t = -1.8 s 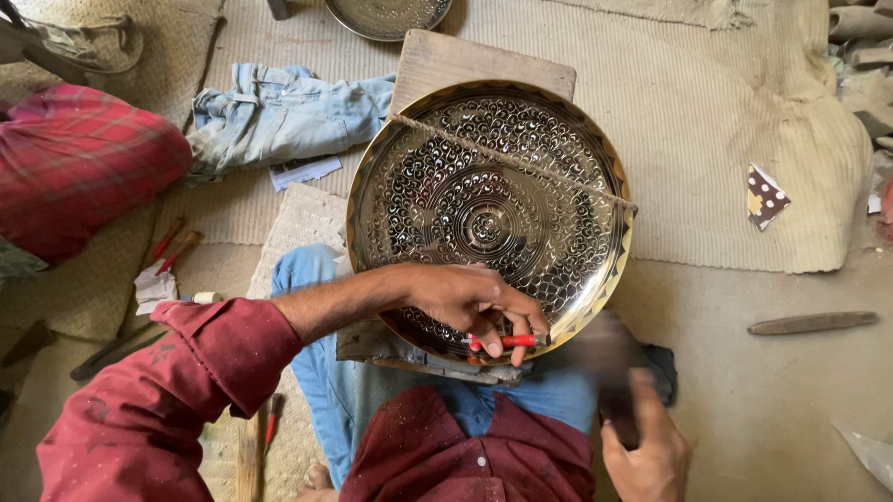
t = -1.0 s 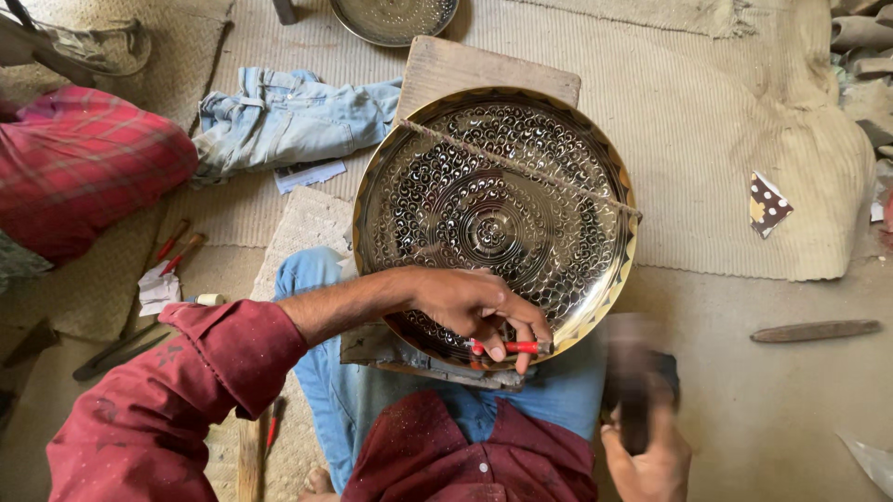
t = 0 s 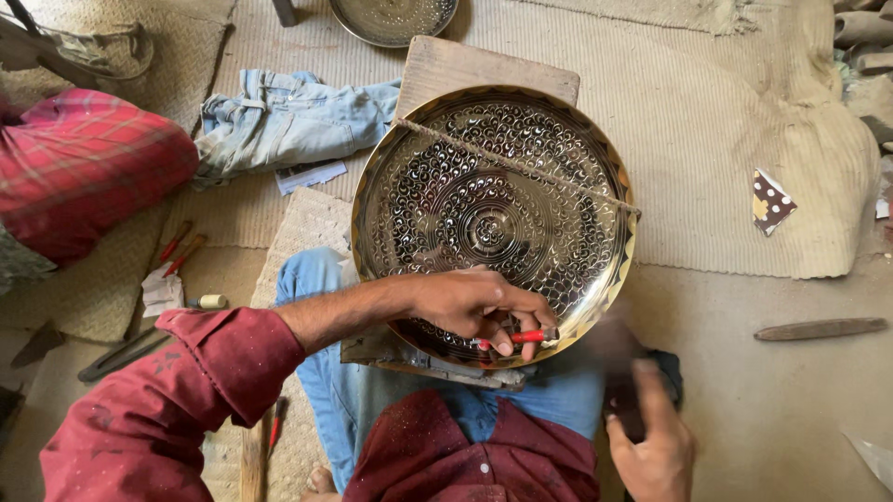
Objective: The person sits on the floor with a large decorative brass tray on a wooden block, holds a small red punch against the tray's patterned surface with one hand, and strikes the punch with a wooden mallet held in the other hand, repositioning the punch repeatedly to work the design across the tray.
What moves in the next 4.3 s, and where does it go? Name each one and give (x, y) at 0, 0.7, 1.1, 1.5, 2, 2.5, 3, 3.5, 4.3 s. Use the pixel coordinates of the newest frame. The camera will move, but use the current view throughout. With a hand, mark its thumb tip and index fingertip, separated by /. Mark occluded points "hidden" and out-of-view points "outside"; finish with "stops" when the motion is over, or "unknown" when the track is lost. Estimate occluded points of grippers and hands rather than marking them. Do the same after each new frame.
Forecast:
small red metal punch: (525, 337) (526, 336) (525, 335) (524, 334) (520, 303) (518, 317) (518, 308) (518, 310) (513, 276)
dark wooden mallet: (621, 376) (630, 370) (604, 367) (598, 363) (628, 356) (754, 400) (637, 321) (586, 320) (649, 329)
left hand: (507, 354)/(553, 329) (512, 348)/(565, 330) (514, 351)/(561, 331) (509, 350)/(550, 331) (506, 331)/(536, 284) (499, 326)/(542, 306) (503, 326)/(536, 291) (507, 330)/(537, 292) (509, 291)/(529, 268)
right hand: (607, 416)/(643, 362) (610, 414)/(646, 358) (613, 415)/(648, 354) (603, 416)/(636, 351) (577, 387)/(605, 376) (635, 376)/(691, 371) (603, 377)/(636, 318) (614, 372)/(637, 303) (606, 370)/(649, 323)

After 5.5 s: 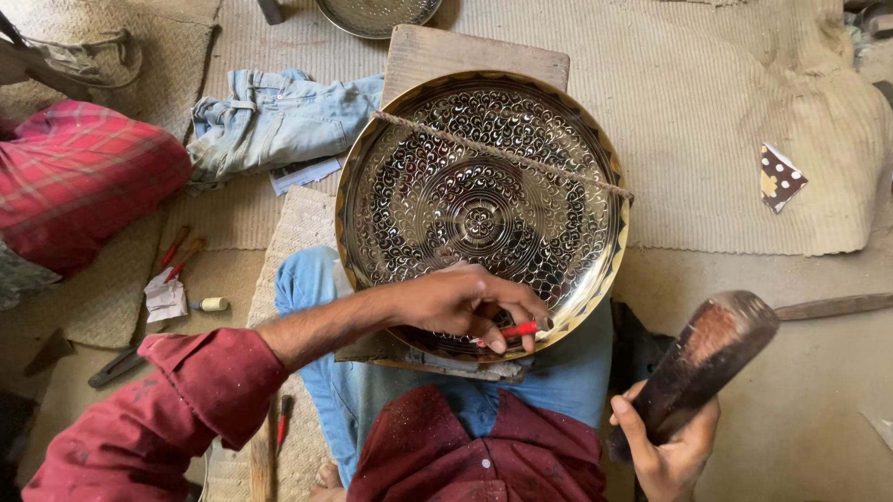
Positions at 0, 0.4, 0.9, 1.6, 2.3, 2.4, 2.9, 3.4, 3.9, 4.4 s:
dark wooden mallet: (694, 372) (756, 423) (614, 371) (630, 364) (693, 367) (624, 360) (706, 355) (601, 331) (649, 330) (618, 338)
left hand: (507, 349)/(554, 317) (497, 348)/(556, 329) (498, 352)/(551, 327) (497, 349)/(550, 330) (509, 347)/(560, 316) (503, 347)/(551, 313) (503, 328)/(551, 302) (505, 335)/(540, 305) (511, 337)/(550, 304) (511, 332)/(557, 303)
right hand: (621, 402)/(678, 370) (638, 406)/(685, 396) (615, 410)/(645, 356) (622, 408)/(655, 345) (626, 397)/(683, 345) (618, 403)/(651, 346) (621, 378)/(661, 350) (621, 381)/(653, 316) (618, 382)/(657, 308) (626, 377)/(642, 311)

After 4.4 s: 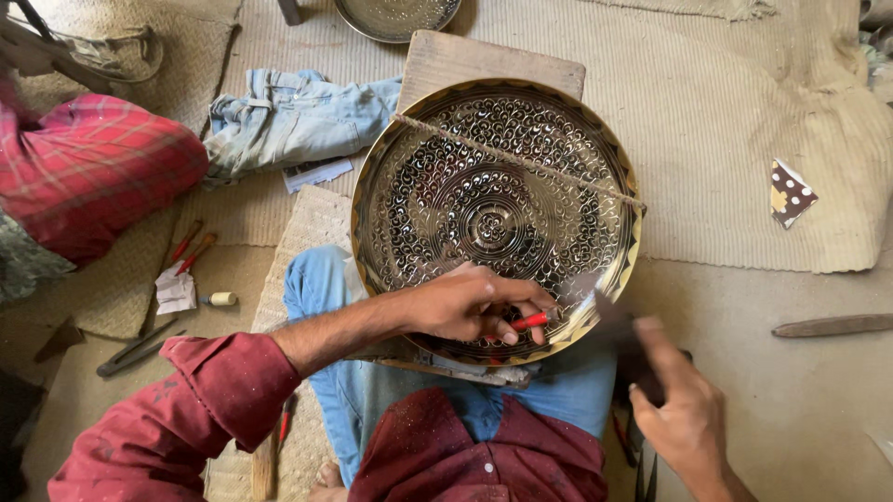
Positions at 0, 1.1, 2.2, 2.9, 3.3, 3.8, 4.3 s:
small red metal punch: (529, 322) (520, 301) (522, 300) (522, 299) (522, 292) stops
dark wooden mallet: (625, 346) (665, 320) (614, 309) (654, 295) (681, 288) (656, 350) (612, 307)
left hand: (520, 335)/(567, 309) (513, 322)/(537, 281) (515, 323)/(537, 282) (513, 321)/(543, 278) (516, 312)/(537, 272) stops
right hand: (632, 386)/(651, 320) (626, 365)/(661, 301) (632, 361)/(661, 282) (635, 355)/(656, 280) (631, 347)/(682, 267) (588, 357)/(634, 336) (624, 350)/(649, 309)

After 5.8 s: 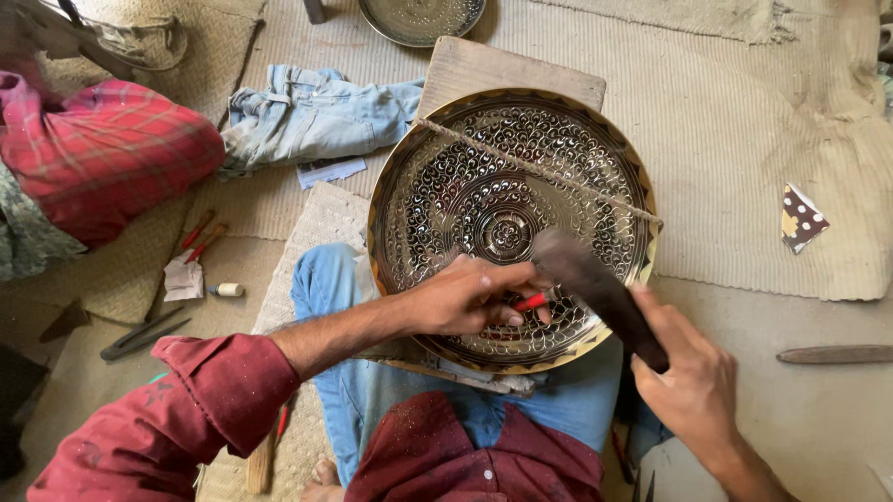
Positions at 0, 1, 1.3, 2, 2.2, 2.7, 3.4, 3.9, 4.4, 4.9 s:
small red metal punch: (529, 303) (535, 281) (543, 316) (544, 318) (545, 319) (546, 318) (546, 317) (551, 309) (552, 331) (552, 331)
dark wooden mallet: (606, 298) (675, 368) (685, 378) (643, 343) (642, 339) (678, 335) (620, 336) (650, 346) (680, 366) (616, 355)
left hand: (522, 323)/(549, 286) (530, 307)/(558, 257) (532, 328)/(581, 299) (530, 336)/(573, 305) (531, 335)/(579, 306) (523, 330)/(567, 303) (525, 321)/(585, 302) (524, 311)/(575, 295) (525, 332)/(584, 324) (524, 340)/(569, 332)
right hand: (633, 355)/(658, 274) (600, 379)/(657, 356) (614, 398)/(664, 378) (614, 390)/(658, 337) (616, 385)/(652, 333) (626, 383)/(668, 323) (634, 383)/(676, 326) (636, 387)/(698, 348) (627, 393)/(667, 367) (638, 396)/(676, 356)

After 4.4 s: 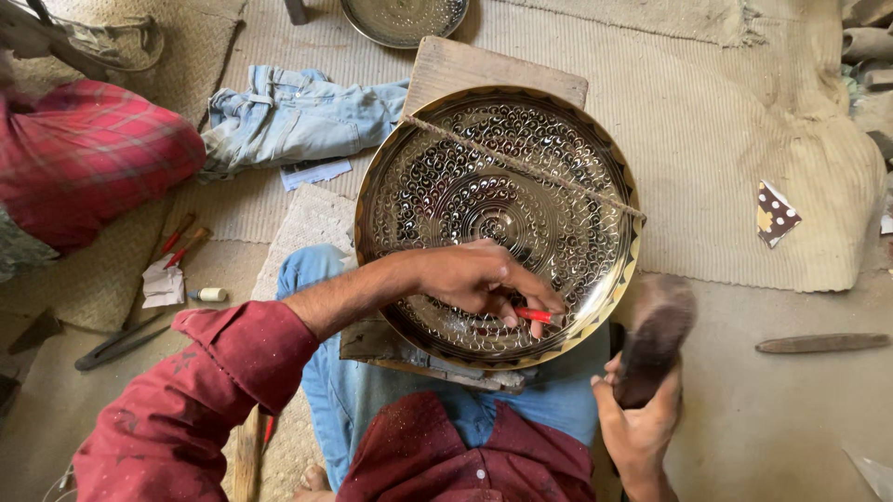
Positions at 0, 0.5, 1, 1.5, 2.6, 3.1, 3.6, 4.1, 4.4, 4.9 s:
dark wooden mallet: (653, 346) (595, 338) (651, 348) (612, 348) (747, 426) (658, 359) (614, 345) (677, 356) (613, 347) (682, 367)
left hand: (509, 318)/(564, 307) (508, 326)/(551, 316) (514, 320)/(567, 309) (516, 328)/(567, 311) (520, 325)/(568, 309) (518, 318)/(571, 310) (517, 317)/(568, 314) (522, 321)/(570, 314) (514, 312)/(565, 316) (534, 318)/(577, 296)
right hand: (606, 374)/(641, 347) (616, 376)/(648, 336) (615, 376)/(654, 337) (628, 380)/(650, 339) (625, 396)/(712, 395) (615, 385)/(649, 345) (620, 383)/(666, 341) (632, 379)/(670, 343) (631, 382)/(664, 342) (625, 376)/(669, 347)

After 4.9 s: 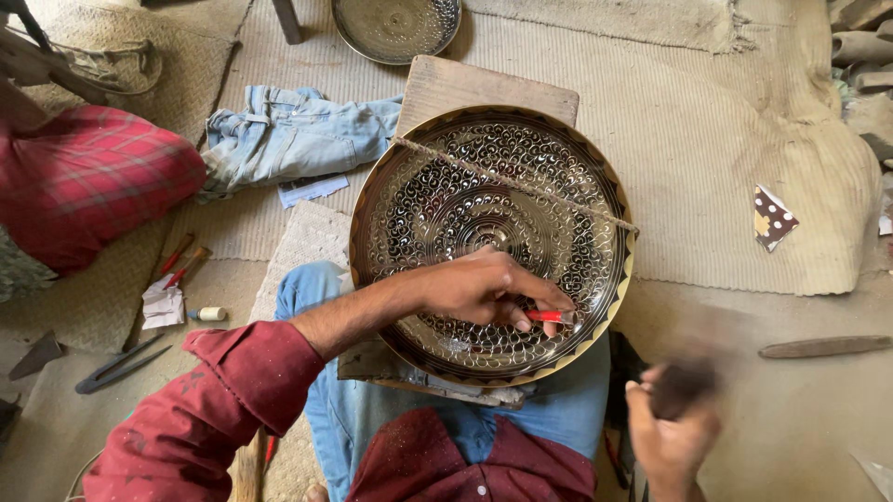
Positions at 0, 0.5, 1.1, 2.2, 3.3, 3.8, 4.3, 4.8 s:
small red metal punch: (546, 317) (500, 264) (519, 280) (529, 284) (530, 283) (524, 280) (511, 287) (512, 286)
dark wooden mallet: (684, 376) (636, 355) (684, 284) (602, 277) (645, 249) (606, 271) (607, 269) (616, 258)
left hand: (532, 331)/(575, 307) (508, 282)/(505, 242) (516, 301)/(520, 254) (524, 301)/(539, 263) (527, 302)/(539, 259) (521, 295)/(532, 259) (512, 301)/(517, 262) (508, 300)/(518, 264)
right hand: (627, 387)/(669, 357) (580, 377)/(619, 357) (638, 336)/(689, 282) (642, 329)/(640, 250) (650, 316)/(646, 242) (651, 310)/(638, 240) (666, 301)/(629, 236) (636, 318)/(621, 242)

